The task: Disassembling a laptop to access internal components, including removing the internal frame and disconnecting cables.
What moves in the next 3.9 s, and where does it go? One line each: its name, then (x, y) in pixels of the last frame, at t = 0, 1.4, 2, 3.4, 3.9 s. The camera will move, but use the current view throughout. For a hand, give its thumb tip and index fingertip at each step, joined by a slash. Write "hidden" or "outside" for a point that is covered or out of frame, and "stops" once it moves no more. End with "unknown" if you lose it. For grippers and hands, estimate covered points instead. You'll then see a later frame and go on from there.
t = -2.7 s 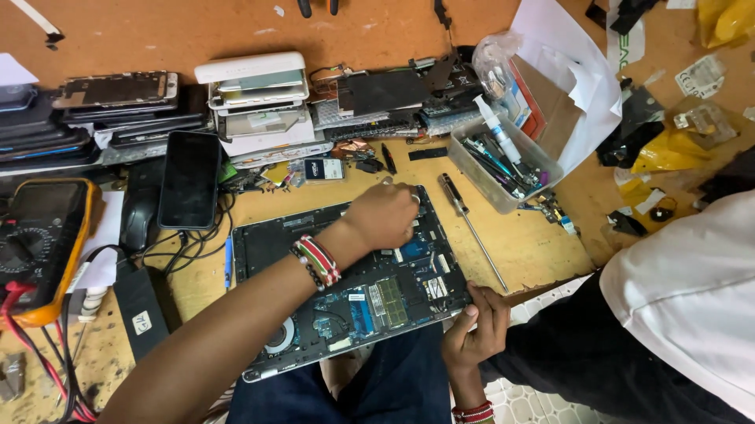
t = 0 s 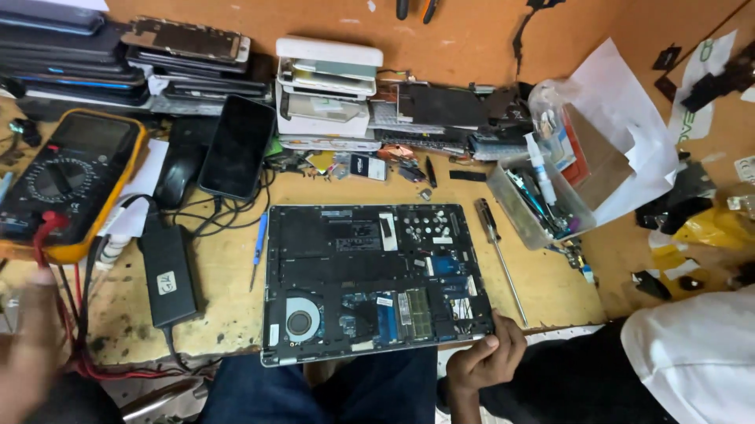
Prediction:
left hand: (104, 292)/(77, 260) (432, 258)/(428, 252) (418, 259)/(421, 258) (407, 244)/(428, 251) (429, 237)/(429, 242)

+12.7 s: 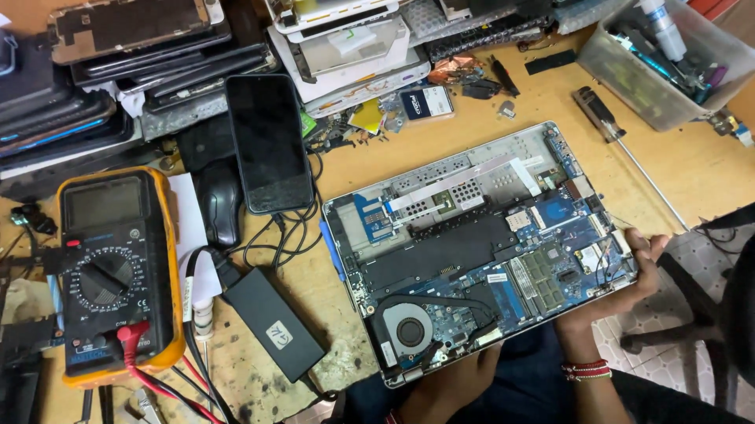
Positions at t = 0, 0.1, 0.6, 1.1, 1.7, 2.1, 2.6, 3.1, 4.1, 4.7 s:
opened silver laptop: (478, 250) (478, 249) (471, 248) (445, 250) (441, 249) (443, 250) (448, 250) (449, 248) (458, 245) (457, 248)
left hand: (501, 340)/(503, 349) (501, 342)/(500, 327) (501, 338)/(494, 310) (500, 336)/(488, 312) (496, 340)/(489, 319) (494, 342)/(489, 323) (498, 338)/(496, 319) (493, 333)/(487, 309) (489, 327)/(476, 297) (489, 328)/(477, 305)
right hand: (643, 258)/(642, 235) (637, 256)/(638, 248) (632, 255)/(642, 245) (609, 255)/(632, 251) (613, 255)/(629, 252) (613, 253)/(631, 253) (599, 256)/(635, 251) (667, 250)/(668, 230) (556, 186)/(557, 183) (553, 190)/(555, 185)

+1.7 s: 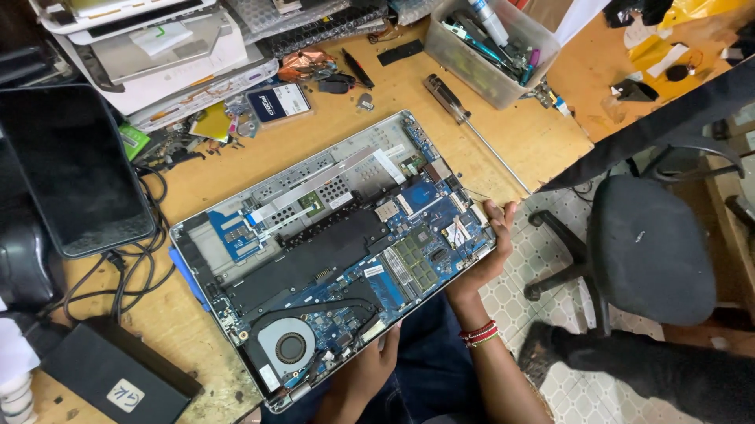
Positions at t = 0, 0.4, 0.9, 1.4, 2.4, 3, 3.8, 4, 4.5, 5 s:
opened silver laptop: (333, 252) (336, 252) (337, 252) (342, 249) (351, 244) (350, 248) (352, 246) (353, 244) (352, 244) (361, 243)
left hand: (401, 329)/(395, 310) (401, 331)/(397, 312) (401, 327)/(400, 308) (395, 324)/(389, 301) (392, 319)/(377, 292) (391, 320)/(379, 300) (397, 322)/(389, 298) (396, 320)/(390, 301) (395, 322)/(389, 297) (394, 325)/(388, 295)
right hand: (480, 229)/(491, 224) (479, 227)/(492, 225) (467, 233)/(493, 223) (515, 218)/(512, 200) (414, 176)/(416, 172) (413, 179)/(416, 174) (417, 171)/(417, 168) (426, 175)/(423, 167) (423, 166)/(413, 171) (425, 162)/(415, 163)

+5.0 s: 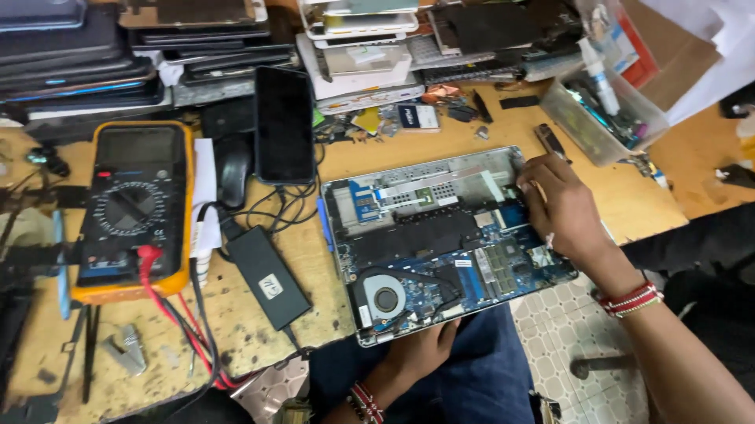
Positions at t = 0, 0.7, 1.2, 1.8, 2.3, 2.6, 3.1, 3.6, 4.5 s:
left hand: (459, 320)/(457, 295) (457, 323)/(453, 336) (459, 324)/(453, 335) (458, 324)/(456, 335) (458, 323)/(455, 331) (458, 322)/(457, 318) (455, 324)/(456, 319) (439, 335)/(442, 331) (455, 328)/(450, 332)
right hand: (528, 182)/(519, 182) (416, 221)/(391, 187) (417, 207)/(405, 199) (428, 191)/(426, 184) (439, 194)/(437, 191) (436, 199)/(433, 197) (412, 286)/(408, 278) (409, 329)/(414, 321) (449, 314)/(447, 298)

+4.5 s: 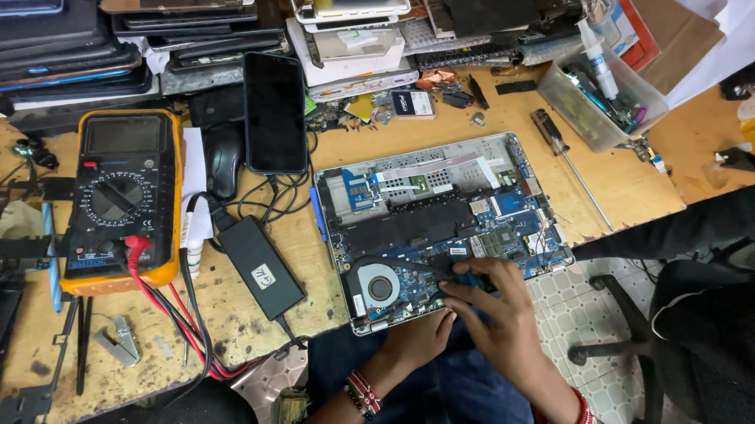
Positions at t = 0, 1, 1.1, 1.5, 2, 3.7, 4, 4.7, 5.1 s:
opened silver laptop: (438, 230) (441, 230) (442, 228) (441, 229) (422, 236) (440, 216) stops
right hand: (445, 299)/(443, 282) (438, 298)/(438, 294) (438, 296)/(440, 294) (439, 292)/(437, 290) (440, 290)/(442, 289) (442, 285)/(442, 282) (443, 288)/(444, 282) (446, 281)/(446, 280) (447, 281)/(447, 281)

